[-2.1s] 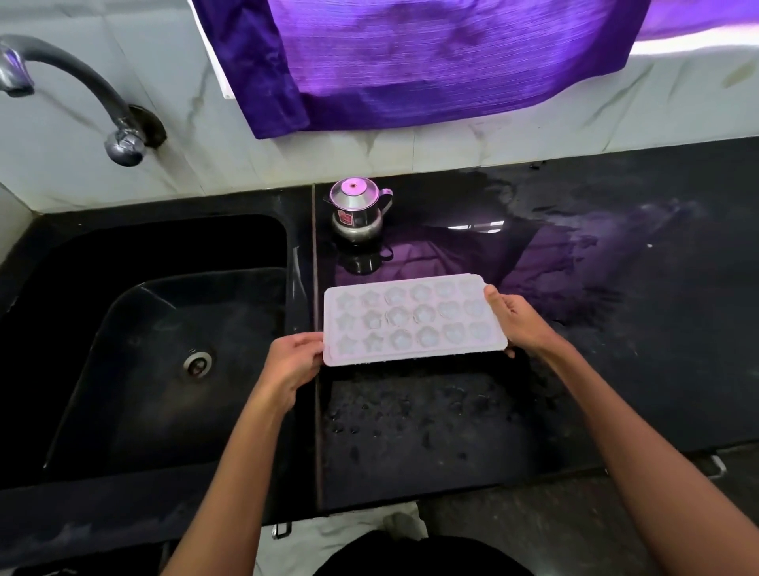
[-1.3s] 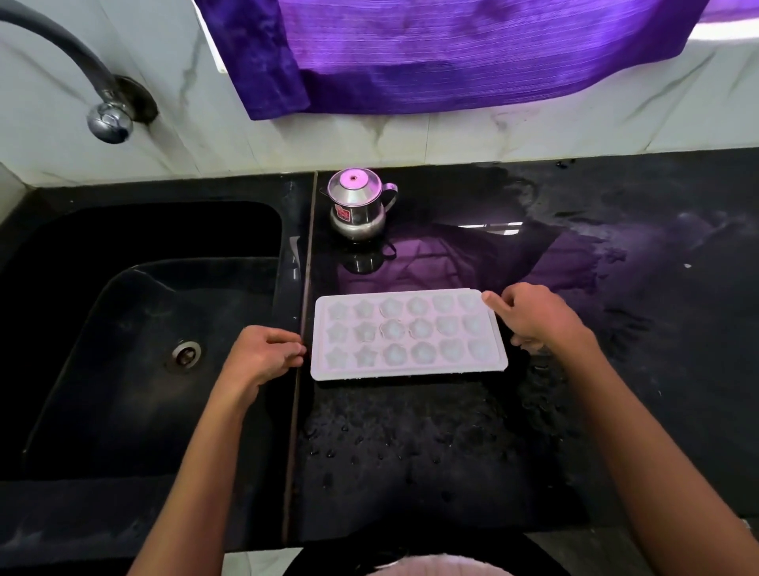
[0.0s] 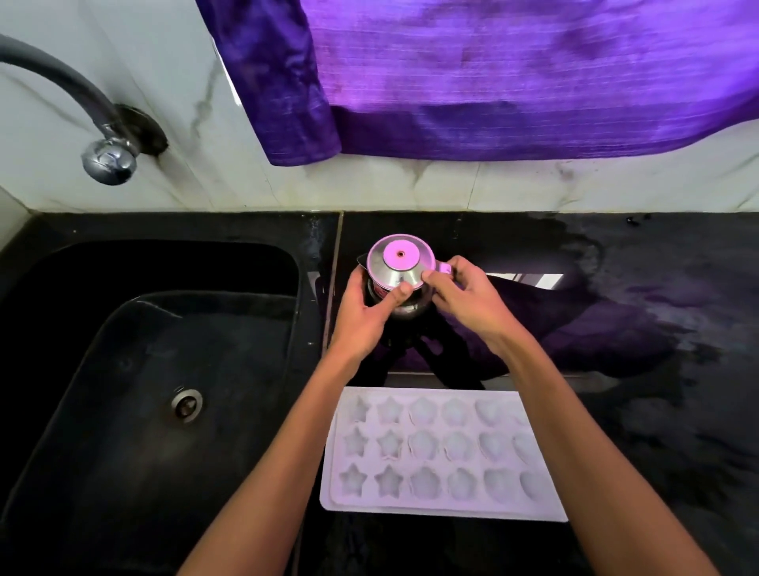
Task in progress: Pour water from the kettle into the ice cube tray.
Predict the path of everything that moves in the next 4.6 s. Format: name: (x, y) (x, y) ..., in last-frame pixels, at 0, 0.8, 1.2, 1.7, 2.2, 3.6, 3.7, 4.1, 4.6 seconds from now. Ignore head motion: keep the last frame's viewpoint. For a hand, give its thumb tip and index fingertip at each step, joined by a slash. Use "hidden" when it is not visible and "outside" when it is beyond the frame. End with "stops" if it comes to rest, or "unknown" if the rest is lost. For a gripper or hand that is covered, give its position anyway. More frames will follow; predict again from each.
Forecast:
small steel kettle with lid: (401, 277) (576, 407) (627, 454) (632, 465) (643, 474) (677, 520) (676, 520) (692, 527) (712, 548)
left hand: (409, 285)/(387, 259) (603, 432)/(550, 375) (638, 474)/(600, 429) (644, 478)/(609, 440) (664, 494)/(618, 442) (665, 534)/(648, 482) (662, 530)/(648, 482) (690, 550)/(667, 493) outside/(673, 500)
right hand: (422, 271)/(435, 280) (617, 411)/(640, 434) (679, 464)/(725, 494) (677, 470)/(692, 471) (688, 472)/(697, 472) (736, 524)/(749, 527) (740, 529)/(745, 521) (756, 522)/outside outside

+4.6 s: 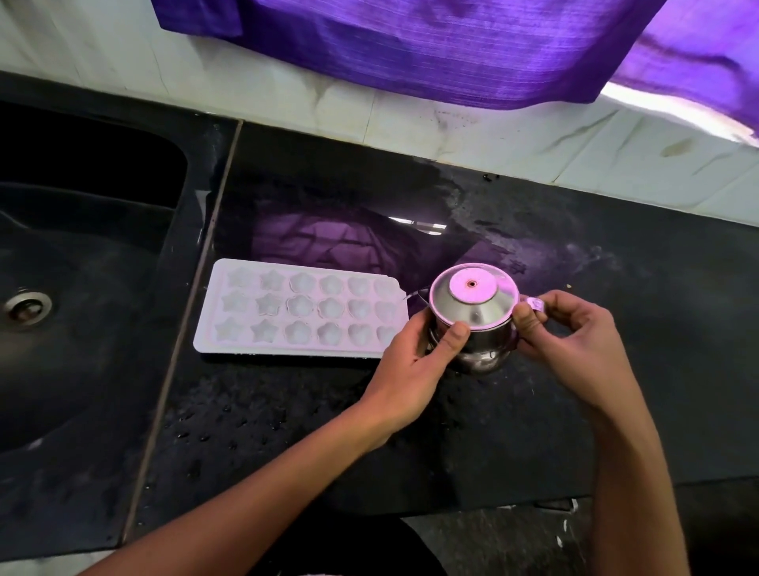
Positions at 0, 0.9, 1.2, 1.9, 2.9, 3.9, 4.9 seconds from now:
small steel kettle with lid: (476, 317) (468, 349) (473, 350) (482, 344) (440, 283) (434, 283) (442, 306)
left hand: (470, 324)/(463, 307) (448, 359)/(454, 344) (450, 355)/(460, 346) (457, 359)/(467, 349) (418, 336)/(422, 288) (415, 320)/(409, 278) (426, 340)/(427, 314)
right hand: (509, 305)/(524, 326) (496, 328)/(509, 343) (501, 329)/(515, 346) (516, 328)/(520, 335) (463, 252)/(471, 270) (459, 265)/(468, 281) (462, 276)/(473, 293)

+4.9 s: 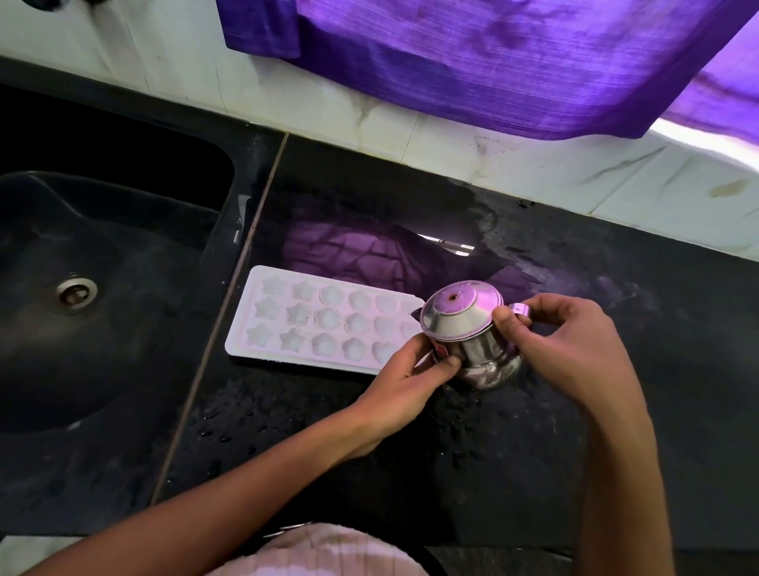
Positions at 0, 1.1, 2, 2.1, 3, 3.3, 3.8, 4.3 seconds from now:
small steel kettle with lid: (471, 334) (473, 348) (475, 350) (477, 347) (444, 304) (440, 299) (442, 290) (436, 316)
left hand: (451, 366)/(454, 339) (465, 406)/(453, 342) (456, 403)/(449, 336) (455, 399)/(446, 326) (428, 337)/(428, 304) (425, 330)/(429, 301) (424, 325)/(429, 291) (410, 365)/(419, 315)
right hand: (494, 307)/(505, 325) (498, 328)/(510, 344) (504, 333)/(511, 345) (510, 329)/(516, 342) (464, 274)/(476, 291) (458, 267)/(471, 284) (466, 258)/(478, 278) (456, 285)/(470, 302)

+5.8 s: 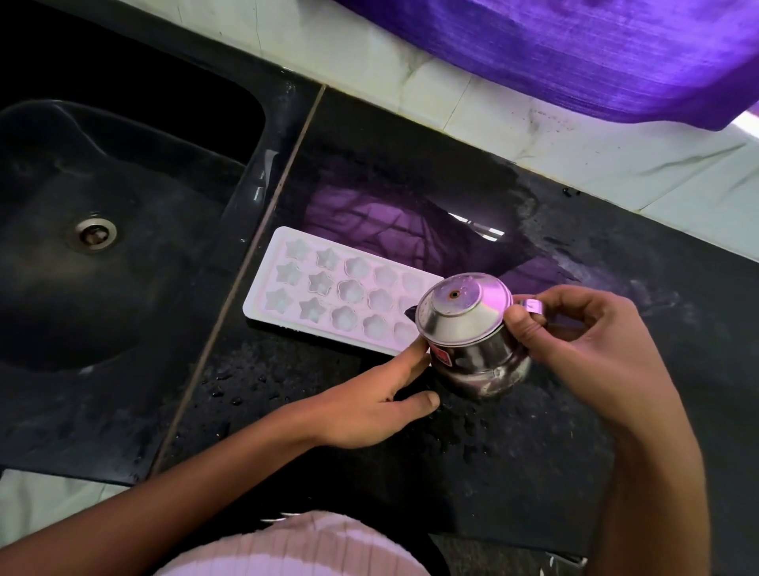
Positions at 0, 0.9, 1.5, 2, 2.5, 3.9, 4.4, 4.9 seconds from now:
small steel kettle with lid: (473, 334) (479, 338) (466, 296) (434, 275) (436, 273) (435, 299) (435, 295) (435, 305)
left hand: (437, 402)/(448, 328) (450, 409)/(453, 328) (453, 351)/(438, 271) (426, 317)/(415, 265) (428, 315)/(418, 263) (428, 355)/(423, 288) (428, 353)/(416, 273) (434, 382)/(407, 288)
right hand: (501, 313)/(511, 318) (511, 317)/(515, 316) (506, 279)/(509, 285) (456, 243)/(471, 256) (459, 246)/(472, 253) (449, 274)/(466, 266) (463, 274)/(473, 267) (470, 271)/(470, 275)

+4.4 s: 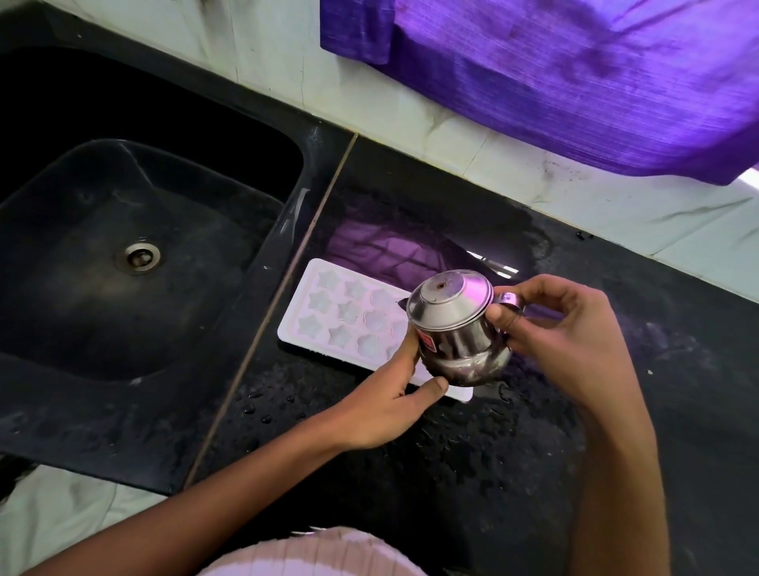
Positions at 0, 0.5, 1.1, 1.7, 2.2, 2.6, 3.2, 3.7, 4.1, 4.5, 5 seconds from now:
small steel kettle with lid: (458, 327) (457, 336) (457, 346) (466, 342) (452, 311) (437, 291) (431, 287) (432, 287) (430, 301) (429, 309) (431, 309)
left hand: (449, 381)/(439, 306) (454, 409)/(430, 318) (460, 421)/(436, 332) (464, 423)/(435, 324) (450, 373)/(418, 294) (431, 332)/(419, 283) (427, 331)/(415, 286) (426, 346)/(404, 279) (426, 364)/(406, 294) (424, 370)/(412, 304) (424, 370)/(411, 303)
right hand: (485, 308)/(494, 303) (492, 306)/(492, 310) (489, 314)/(486, 316) (505, 310)/(500, 305) (495, 280)/(495, 276) (467, 254)/(469, 251) (459, 248)/(458, 242) (473, 259)/(466, 252) (466, 264)/(457, 264) (457, 269)/(449, 268) (462, 268)/(455, 270)

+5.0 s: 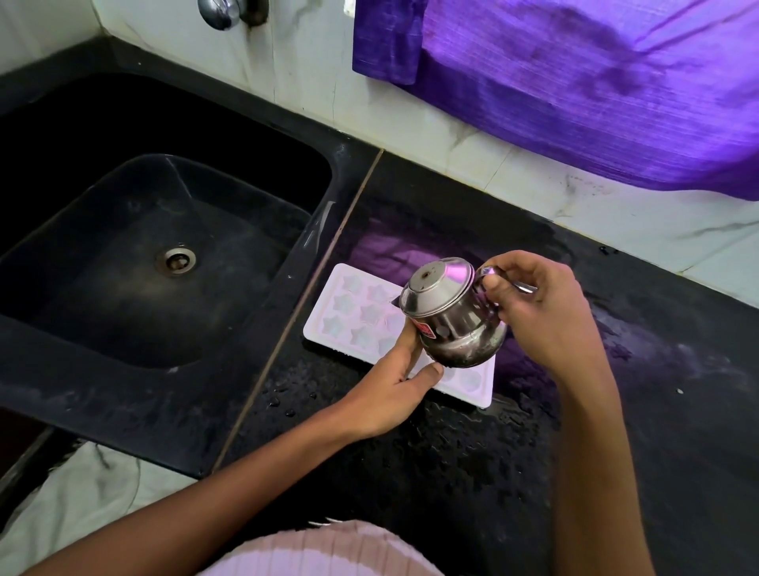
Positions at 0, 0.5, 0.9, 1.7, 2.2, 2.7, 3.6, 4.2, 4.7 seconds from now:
small steel kettle with lid: (452, 311) (449, 301) (447, 319) (449, 316) (435, 302) (423, 281) (418, 273) (417, 283) (419, 285)
left hand: (443, 370)/(432, 307) (451, 371)/(420, 295) (454, 396)/(431, 319) (454, 392)/(420, 311) (436, 371)/(402, 295) (425, 332)/(403, 277) (419, 323)/(395, 269) (417, 337)/(401, 281) (418, 339)/(404, 282)
right hand: (483, 271)/(476, 272) (489, 269)/(477, 268) (477, 279)/(466, 284) (485, 277)/(474, 278) (470, 268)/(465, 267) (442, 245)/(447, 240) (441, 240)/(442, 238) (438, 246)/(435, 242) (435, 245)/(433, 242)

